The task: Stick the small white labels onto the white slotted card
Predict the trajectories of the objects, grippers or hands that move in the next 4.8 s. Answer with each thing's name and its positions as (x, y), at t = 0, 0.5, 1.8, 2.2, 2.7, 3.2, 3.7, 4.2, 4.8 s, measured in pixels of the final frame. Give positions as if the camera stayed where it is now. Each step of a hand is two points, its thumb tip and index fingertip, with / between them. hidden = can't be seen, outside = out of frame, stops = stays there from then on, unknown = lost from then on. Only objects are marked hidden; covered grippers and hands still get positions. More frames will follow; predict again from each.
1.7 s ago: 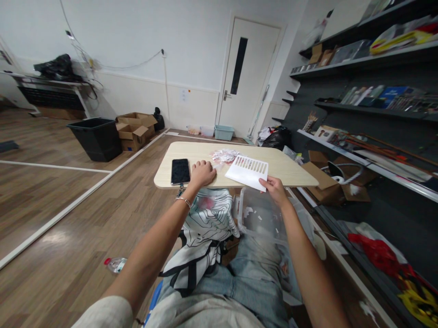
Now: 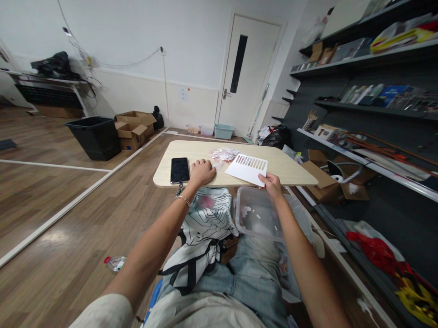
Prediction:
right hand: (256, 174)/(256, 178) (253, 178)/(252, 181) (252, 179)/(253, 183) (252, 180)/(253, 183) (254, 179)/(255, 185) (253, 179)/(254, 184) (253, 180)/(254, 185) (253, 181)/(257, 190) (252, 179)/(254, 185)

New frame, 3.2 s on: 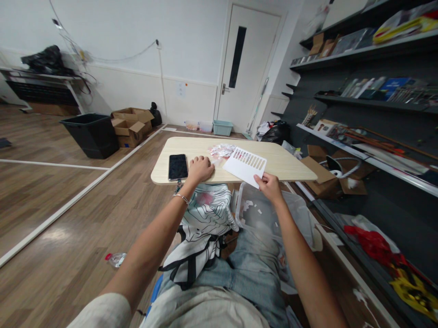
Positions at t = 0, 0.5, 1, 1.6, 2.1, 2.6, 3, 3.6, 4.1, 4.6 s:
white slotted card: (246, 166) (245, 166) (245, 166) (244, 166) (245, 166) (242, 167) (235, 162) (247, 163) (245, 165) (245, 166)
left hand: (212, 164)/(209, 163) (212, 165)/(209, 163) (212, 164)/(209, 164) (212, 165)/(209, 164) (212, 165)/(209, 164) (213, 169)/(211, 169) (214, 170)/(212, 168) (218, 171)/(212, 167) (221, 168)/(214, 165) (222, 169)/(213, 164)
right hand: (252, 175)/(253, 180) (252, 176)/(253, 180) (253, 177)/(257, 186) (251, 175)/(253, 181) (252, 175)/(253, 181) (249, 178)/(253, 186) (243, 173)/(248, 182) (253, 170)/(255, 177) stops

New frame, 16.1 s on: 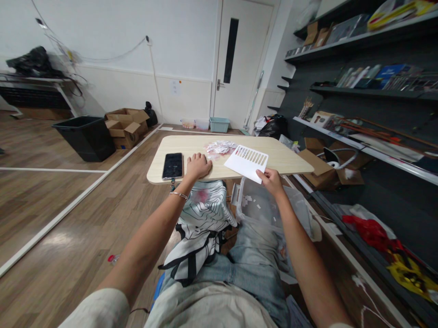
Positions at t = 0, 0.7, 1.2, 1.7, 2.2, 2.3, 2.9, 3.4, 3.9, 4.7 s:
white slotted card: (247, 163) (248, 165) (238, 163) (244, 163) (246, 162) (246, 162) stops
left hand: (210, 160)/(206, 159) (210, 161)/(205, 160) (210, 161)/(206, 159) (210, 161)/(206, 160) (216, 163)/(206, 159) (218, 163)/(206, 160) (218, 164)/(206, 161) (218, 164)/(206, 161) (218, 162)/(206, 160) (215, 162)/(206, 159)
right hand: (254, 170)/(258, 177) (253, 174)/(258, 181) (245, 171)/(249, 179) (253, 168)/(258, 177) stops

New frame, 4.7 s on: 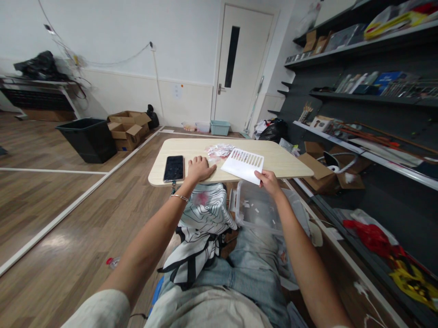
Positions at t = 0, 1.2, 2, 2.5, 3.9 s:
white slotted card: (243, 166) (253, 166) (252, 166) (248, 167) (248, 167)

